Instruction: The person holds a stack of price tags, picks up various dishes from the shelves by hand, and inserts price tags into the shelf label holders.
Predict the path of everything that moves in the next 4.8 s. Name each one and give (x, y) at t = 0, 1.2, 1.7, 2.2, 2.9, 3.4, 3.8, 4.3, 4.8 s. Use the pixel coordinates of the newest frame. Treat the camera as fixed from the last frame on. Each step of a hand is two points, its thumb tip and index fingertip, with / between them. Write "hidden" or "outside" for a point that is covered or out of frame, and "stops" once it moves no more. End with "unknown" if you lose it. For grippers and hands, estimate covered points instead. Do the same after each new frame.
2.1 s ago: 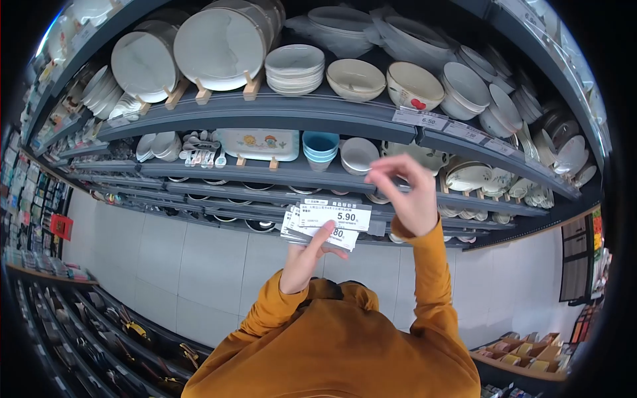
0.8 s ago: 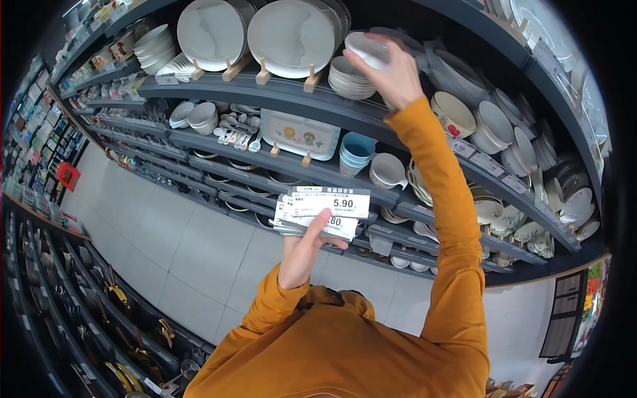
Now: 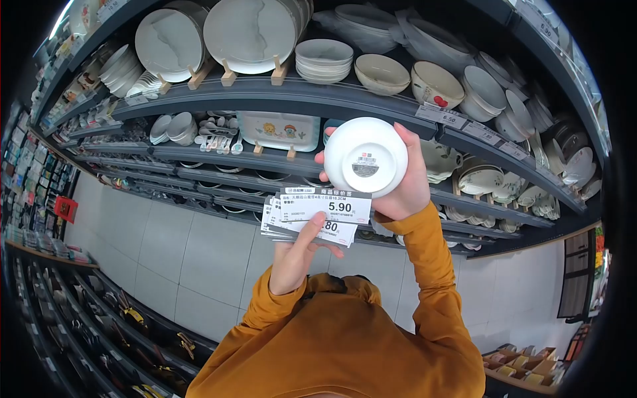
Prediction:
stack of price tags: (311, 220) (273, 218) (290, 215) (285, 228) (282, 231) (296, 233) (315, 245) (367, 292) (415, 359)
5.90 price tag: (326, 206) (289, 201) (321, 113) (320, 73) (322, 88) stops
small white bowl: (365, 158) (324, 49) stops
left hand: (317, 216)/(328, 204) (280, 215)/(288, 200) (298, 207)/(309, 192) (293, 222)/(304, 206) (290, 225)/(303, 208) (303, 233)/(315, 207) (323, 247)/(329, 222) (377, 296)/(383, 277) (417, 358)/(424, 354)
right hand: (399, 120)/(329, 130) (307, 122)/(312, 128) (346, 120)/(343, 109) (336, 74)/(331, 66) (332, 166)/(329, 158) (352, 232)/(352, 228) (364, 241)/(361, 236) (398, 297)/(404, 283) (441, 357)/(442, 353)

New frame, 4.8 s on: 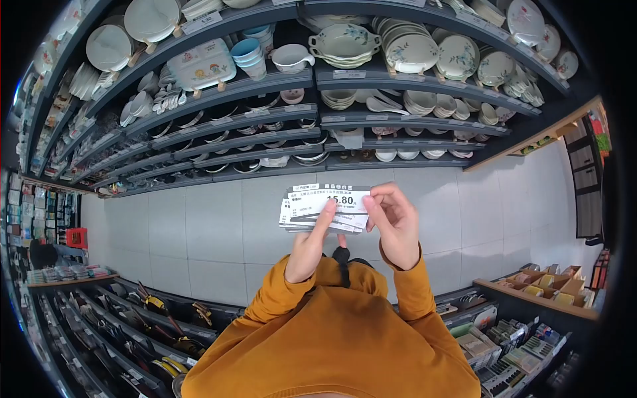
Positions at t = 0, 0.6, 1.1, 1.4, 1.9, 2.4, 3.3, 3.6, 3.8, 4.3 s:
stack of price tags: (326, 207) (321, 221) (230, 199) (173, 183) (148, 174) (145, 175) (140, 178) stops
left hand: (329, 205)/(347, 206) (318, 215)/(339, 218) (179, 199)/(230, 185) (144, 187)/(177, 181) (143, 184)/(153, 174) (141, 178)/(152, 173) (135, 180)/(146, 177) stops
right hand: (366, 202)/(367, 198) (353, 226)/(358, 211) (253, 191)/(252, 178) (181, 178)/(184, 171) (154, 168)/(157, 161) (151, 174)/(153, 164) (147, 176)/(151, 166) (149, 173)/(151, 170) stops

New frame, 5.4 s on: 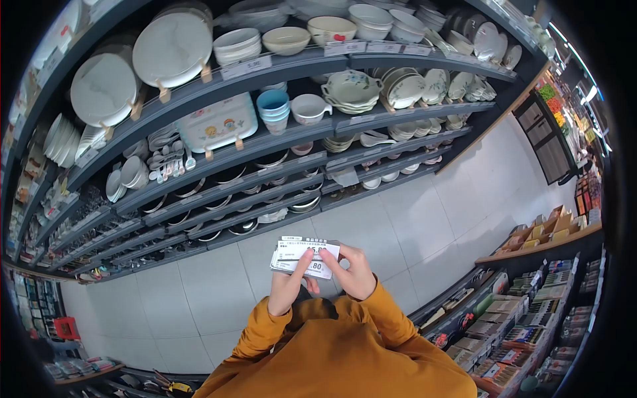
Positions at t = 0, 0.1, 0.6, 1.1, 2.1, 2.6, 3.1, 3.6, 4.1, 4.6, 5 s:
stack of price tags: (305, 257) (331, 253) (453, 235) (462, 193) (486, 149) (506, 144) (509, 148) (509, 147) (501, 155) (449, 212) (332, 317)
left hand: (308, 253)/(316, 256) (338, 252)/(343, 254) (458, 237)/(457, 238) (465, 193)/(465, 197) (489, 152)/(481, 148) (511, 148)/(502, 140) (515, 153)/(505, 143) (515, 152)/(504, 143) (509, 157)/(498, 147) (461, 211)/(446, 199) (347, 314)/(322, 306)
right hand: (324, 254)/(319, 251) (351, 251)/(346, 248) (464, 236)/(459, 235) (471, 197)/(467, 187) (495, 156)/(490, 141) (511, 149)/(510, 135) (513, 154)/(513, 145) (513, 152)/(513, 143) (506, 156)/(506, 149) (459, 208)/(458, 196) (353, 285)/(343, 278)

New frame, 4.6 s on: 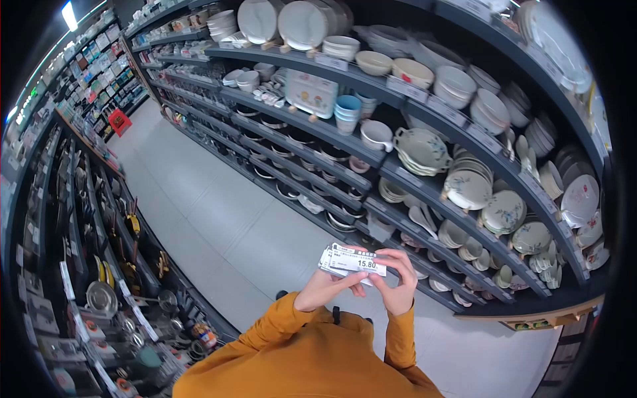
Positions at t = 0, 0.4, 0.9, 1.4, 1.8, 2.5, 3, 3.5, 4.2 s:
stack of price tags: (352, 263) (210, 210) (206, 167) (225, 114) (211, 105) (190, 100) (195, 86) (201, 87) (201, 75)
large white plate: (257, 20) (257, 20) (257, 20) (256, 17) (255, 17) (235, 33) (242, 48) stops
left hand: (362, 275)/(363, 253) (214, 216)/(216, 201) (209, 170)/(213, 161) (228, 115)/(234, 109) (210, 105)/(218, 103) (188, 100)/(198, 98) (195, 83)/(201, 87) (200, 84)/(205, 88) (201, 72)/(206, 77)
right hand: (368, 276)/(375, 262) (232, 201)/(232, 188) (271, 47)/(276, 40) (265, 6)/outside (263, 3)/(271, 4) (241, 29)/(234, 24) (237, 51)/(233, 44) (238, 56)/(232, 49) (235, 54)/(232, 43)

